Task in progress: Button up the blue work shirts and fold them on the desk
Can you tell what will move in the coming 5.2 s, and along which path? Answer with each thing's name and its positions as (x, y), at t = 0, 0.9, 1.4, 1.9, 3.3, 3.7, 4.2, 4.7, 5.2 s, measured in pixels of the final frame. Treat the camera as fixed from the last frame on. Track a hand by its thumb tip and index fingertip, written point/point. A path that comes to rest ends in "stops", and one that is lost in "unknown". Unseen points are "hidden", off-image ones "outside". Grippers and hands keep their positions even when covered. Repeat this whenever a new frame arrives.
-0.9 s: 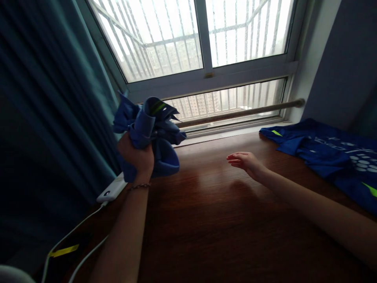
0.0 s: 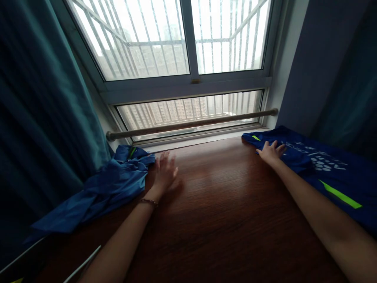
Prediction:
dark blue work shirt with white logo: (318, 167) (254, 185) (246, 195) (234, 235) (234, 230) (226, 220) (223, 218) (221, 207) (221, 208)
left hand: (175, 168)/(174, 156) (197, 195)/(199, 180) (161, 208)/(170, 206) unknown
right hand: (258, 150)/(266, 145) (214, 199)/(217, 200) (282, 229)/(270, 209) (335, 225)/(315, 217) unknown

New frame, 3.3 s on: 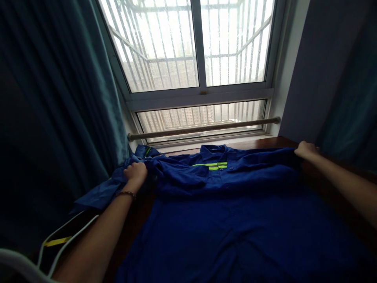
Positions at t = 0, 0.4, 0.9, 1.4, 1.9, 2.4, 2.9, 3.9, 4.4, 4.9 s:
dark blue work shirt with white logo: (227, 208) (224, 209) (221, 208) (220, 202) stops
left hand: (149, 160)/(150, 164) (200, 170)/(201, 166) (206, 175)/(202, 178) (214, 164)/(212, 164) (217, 170)/(212, 171) (213, 169)/(210, 168) (213, 168)/(209, 169) (214, 166)/(214, 165) (224, 175)/(218, 176) (215, 170)/(211, 170)

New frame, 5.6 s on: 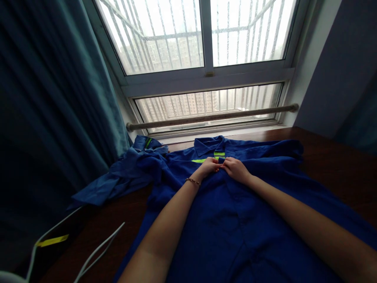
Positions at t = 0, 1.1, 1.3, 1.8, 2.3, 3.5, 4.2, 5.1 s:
left hand: (225, 166)/(220, 167) (221, 169)/(223, 166) (217, 165)/(221, 163) (214, 157)/(218, 155) (227, 166)/(223, 169) (228, 168)/(226, 171) (246, 184)/(242, 187) (232, 174)/(226, 175)
right hand: (222, 166)/(224, 169) (247, 139)/(246, 146) (228, 160)/(232, 158) (238, 150)/(236, 151) (228, 159)/(227, 159) (226, 173)/(229, 171) (241, 148)/(243, 152) (235, 182)/(230, 179)

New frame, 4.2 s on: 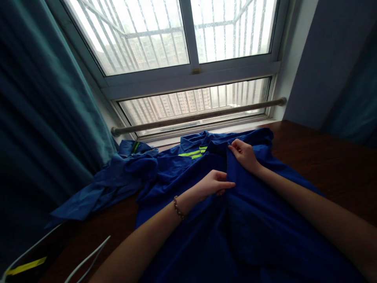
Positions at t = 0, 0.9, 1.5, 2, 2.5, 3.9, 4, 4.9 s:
left hand: (235, 185)/(232, 188) (222, 174)/(216, 176) (224, 176)/(219, 179) (226, 175)/(225, 178) (234, 190)/(227, 188) (227, 180)/(221, 182) (227, 179)/(222, 182) (224, 194)/(222, 191)
right hand: (230, 147)/(233, 150) (225, 183)/(219, 180) (222, 182)/(225, 185) (223, 181)/(227, 179) (236, 158)/(236, 160) (225, 185)/(222, 187) (225, 183)/(224, 186) (226, 179)/(230, 178)

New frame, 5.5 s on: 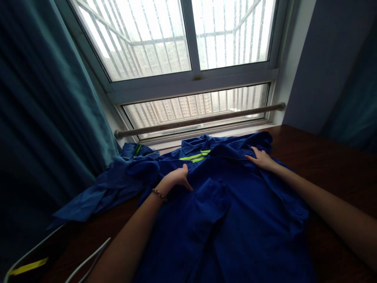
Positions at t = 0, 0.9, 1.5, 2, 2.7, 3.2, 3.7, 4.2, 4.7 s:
dark blue work shirt with white logo: (224, 200) (226, 185) (167, 137) (129, 171) stops
left hand: (192, 193)/(190, 168) (230, 210)/(232, 165) (160, 138)/(143, 128) (146, 164)/(144, 156) (251, 260)/(257, 220) (249, 273)/(254, 230) (243, 268)/(250, 232) (242, 267)/(251, 232) (241, 263)/(251, 231)

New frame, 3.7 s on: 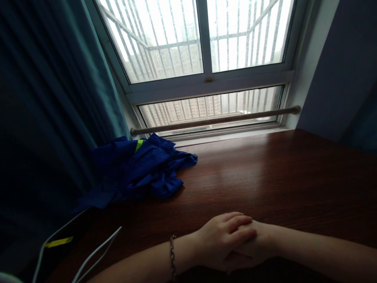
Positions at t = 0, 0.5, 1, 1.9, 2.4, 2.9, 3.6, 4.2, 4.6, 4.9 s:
right hand: (230, 272)/(215, 257) (236, 280)/(218, 258) stops

